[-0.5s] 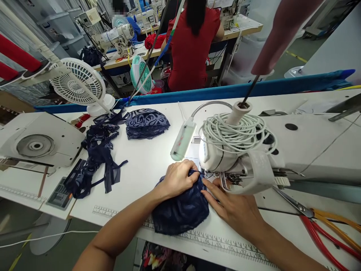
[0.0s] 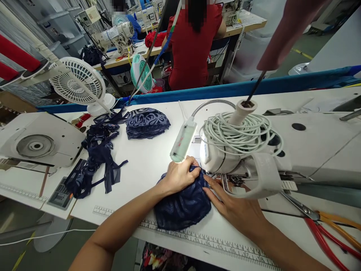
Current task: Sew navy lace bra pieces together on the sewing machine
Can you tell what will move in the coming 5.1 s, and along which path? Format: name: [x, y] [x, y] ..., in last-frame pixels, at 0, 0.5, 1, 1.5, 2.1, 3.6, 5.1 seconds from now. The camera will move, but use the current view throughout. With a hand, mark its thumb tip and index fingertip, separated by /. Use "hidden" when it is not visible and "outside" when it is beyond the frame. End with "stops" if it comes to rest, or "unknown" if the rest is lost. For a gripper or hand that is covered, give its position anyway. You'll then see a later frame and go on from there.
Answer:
navy lace bra cup piece: [183, 203] [184, 203] [184, 202] [184, 200] [182, 202] [173, 257] outside
left hand: [196, 168]/[196, 169] [196, 168]/[196, 170] [196, 167]/[196, 169] [196, 166]/[196, 168] [197, 170]/[196, 172] [181, 193]/[181, 197] [230, 243]/[227, 234]

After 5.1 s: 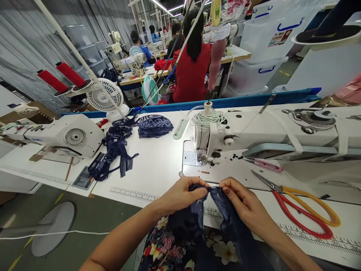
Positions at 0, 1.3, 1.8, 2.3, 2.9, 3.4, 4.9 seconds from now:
navy lace bra cup piece: [217, 218] [162, 138] stops
navy lace bra band: hidden [104, 141] [100, 151] [85, 200] [208, 198] [198, 189] [202, 192]
left hand: [211, 188]/[212, 191] [96, 130]/[93, 130] unknown

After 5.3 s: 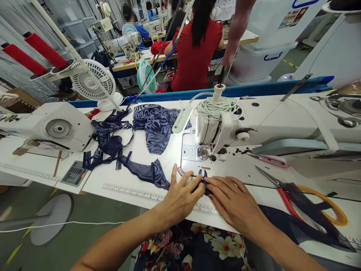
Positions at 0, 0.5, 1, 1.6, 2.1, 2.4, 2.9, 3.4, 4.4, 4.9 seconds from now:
navy lace bra band: [204, 183] [205, 181] [205, 181] [205, 179] [205, 180] [209, 188] [211, 202] [208, 240] [182, 242] [189, 242]
left hand: [198, 191]/[204, 184] [201, 193]/[205, 182] [201, 193]/[206, 183] [202, 191]/[206, 182] [201, 181]/[198, 178] [199, 184]/[201, 187] [211, 196]/[209, 202] [219, 255]/[202, 240] [177, 227]/[180, 230] [183, 229]/[185, 237]
right hand: [213, 193]/[205, 184] [214, 191]/[205, 182] [214, 191]/[204, 181] [216, 189]/[204, 182] [216, 190]/[205, 182] [220, 189]/[217, 174] [215, 199]/[214, 184] [210, 235]/[208, 206] [184, 238]/[187, 234] [191, 228]/[195, 221]

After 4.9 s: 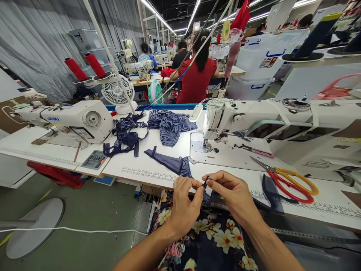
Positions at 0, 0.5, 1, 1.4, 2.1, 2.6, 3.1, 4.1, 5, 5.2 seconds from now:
navy lace bra band: [205, 193] [205, 197] [191, 192] [202, 188] [206, 186] [200, 181] [197, 169] [204, 165] [208, 166] [209, 164]
red and yellow scissors: [283, 178] [283, 178] [278, 177] [256, 199] [243, 204] [262, 175] [269, 173] stops
left hand: [200, 187]/[201, 191] [202, 184]/[202, 190] [195, 175]/[194, 180] [209, 176]/[207, 182] [214, 179]/[211, 184] [204, 172]/[203, 176] [202, 160]/[200, 161] [223, 203]/[214, 171] [173, 177]/[166, 163] [168, 174]/[165, 161]
right hand: [207, 181]/[209, 181] [210, 182]/[214, 181] [287, 183]/[288, 178] [245, 206]/[255, 203] [232, 208]/[250, 209] [261, 177]/[267, 178] [208, 181]/[202, 188] [253, 165]/[243, 160] [235, 186]/[221, 177] [239, 183]/[228, 174]

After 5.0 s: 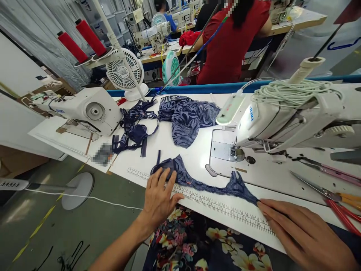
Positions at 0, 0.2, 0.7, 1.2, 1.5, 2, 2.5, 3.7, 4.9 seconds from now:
navy lace bra band: [236, 187] [239, 187] [240, 184] [232, 194] [232, 200] [240, 207] [242, 214] [235, 209] [241, 211]
red and yellow scissors: [341, 205] [341, 205] [341, 205] [341, 205] [341, 205] [341, 205] [341, 205] outside outside
left hand: [184, 194]/[177, 172] [178, 188]/[175, 170] [255, 242]/[252, 203] [257, 264]/[260, 265] outside outside outside outside outside
right hand: [278, 224]/[257, 209] [290, 227]/[272, 211] [351, 257]/[337, 232] outside outside outside/[272, 254] outside outside outside

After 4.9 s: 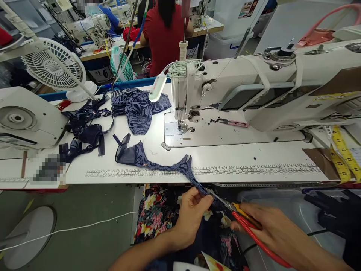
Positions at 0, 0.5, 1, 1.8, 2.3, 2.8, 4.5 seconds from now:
navy lace bra band: [186, 166] [198, 183] [201, 195] [188, 191] [188, 190] [191, 189] [176, 183]
red and yellow scissors: [241, 215] [227, 203] [228, 220] [214, 213] [220, 214] [218, 216] [250, 146]
left hand: [215, 195]/[215, 195] [207, 212]/[203, 205] [179, 185]/[181, 189] [187, 190]/[188, 196] [191, 187]/[194, 192] [193, 186]/[196, 194] [177, 182]/[183, 182]
right hand: [233, 221]/[252, 228] [211, 205]/[218, 208] [218, 219]/[223, 219] [205, 216]/[216, 221] [211, 219]/[217, 212] [209, 217]/[218, 223] [249, 147]/[258, 151]

